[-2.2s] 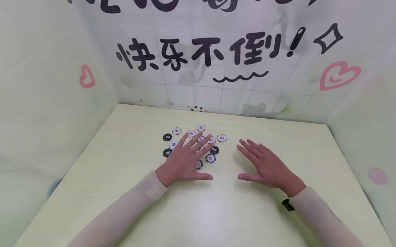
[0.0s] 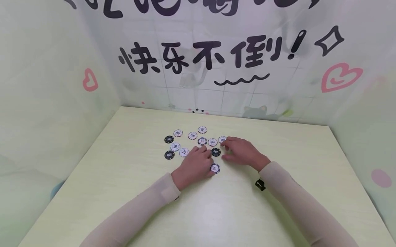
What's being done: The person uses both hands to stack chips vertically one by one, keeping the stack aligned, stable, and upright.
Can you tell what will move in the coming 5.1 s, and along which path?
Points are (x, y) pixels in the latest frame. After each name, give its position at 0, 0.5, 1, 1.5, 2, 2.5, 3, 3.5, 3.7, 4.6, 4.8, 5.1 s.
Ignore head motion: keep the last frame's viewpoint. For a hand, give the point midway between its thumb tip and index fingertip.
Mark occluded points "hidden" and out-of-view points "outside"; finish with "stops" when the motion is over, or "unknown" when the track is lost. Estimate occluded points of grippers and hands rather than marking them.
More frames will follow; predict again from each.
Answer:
purple-rimmed 10 poker chip: (215, 168) (218, 180) (221, 188) stops
black 100 poker chip: (216, 152) (216, 152) (216, 152) (216, 152) (216, 151) (215, 151) (216, 152) (216, 152) (217, 152) (222, 155) (223, 156) (225, 159)
left hand: (207, 168) (208, 179) (211, 186) (209, 187) stops
right hand: (217, 152) (216, 152) (215, 152) (211, 153) (211, 153) (211, 153) (210, 153) (211, 153) (212, 153) (217, 156) (218, 156) (220, 160)

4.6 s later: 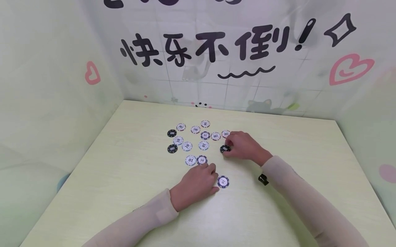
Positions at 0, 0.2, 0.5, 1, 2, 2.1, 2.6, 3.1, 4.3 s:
black 100 poker chip: (225, 149) (226, 150) (228, 153) (229, 160) (225, 179) stops
left hand: (210, 183) (210, 183) (210, 183) (210, 183) (210, 183) (210, 183) (210, 183) (209, 183) (194, 161)
right hand: (220, 150) (221, 150) (223, 154) (223, 161) (221, 180) (220, 181) (219, 182) (222, 181) (222, 182)

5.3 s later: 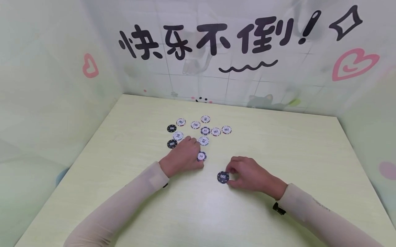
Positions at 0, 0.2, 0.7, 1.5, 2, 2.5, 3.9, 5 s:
purple-rimmed 10 poker chip: (201, 156) (202, 156) (204, 158) (213, 168) (219, 173) (222, 176) stops
left hand: (192, 160) (192, 160) (195, 161) (205, 169) (212, 174) (214, 175) (208, 169) (183, 156)

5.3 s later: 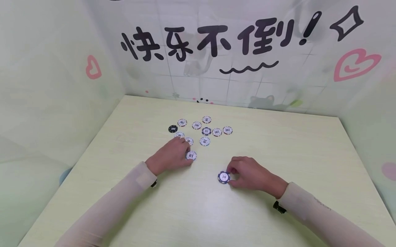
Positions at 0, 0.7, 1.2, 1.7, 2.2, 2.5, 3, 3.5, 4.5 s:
white and light-blue 10 poker chip: (191, 156) (192, 155) (197, 158) (204, 162) (209, 166) (213, 168) (221, 174) (224, 176) (224, 177)
left hand: (184, 157) (184, 157) (189, 159) (196, 163) (202, 167) (205, 170) (213, 175) (215, 176) (215, 167)

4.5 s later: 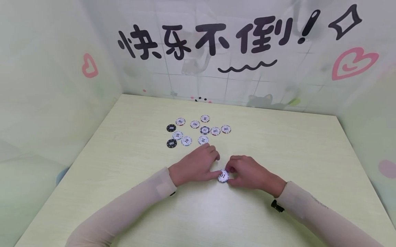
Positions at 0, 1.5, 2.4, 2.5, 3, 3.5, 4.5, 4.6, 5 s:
white and light-blue 10 poker chip: (204, 140) (204, 140) (204, 146) (205, 148) (211, 155) (217, 164) (222, 175) stops
left hand: (213, 166) (195, 142) (197, 147) (198, 149) (205, 156) (211, 165) (215, 175) stops

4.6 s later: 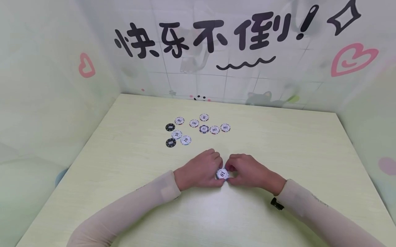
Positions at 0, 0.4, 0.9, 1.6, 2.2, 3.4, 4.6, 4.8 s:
white and light-blue 10 poker chip: (186, 140) (186, 140) (186, 140) (186, 140) (186, 140) (191, 143) (210, 159) (215, 165)
left hand: (215, 174) (215, 173) (209, 167) (183, 142) (177, 140) (183, 144) (202, 160) (207, 166)

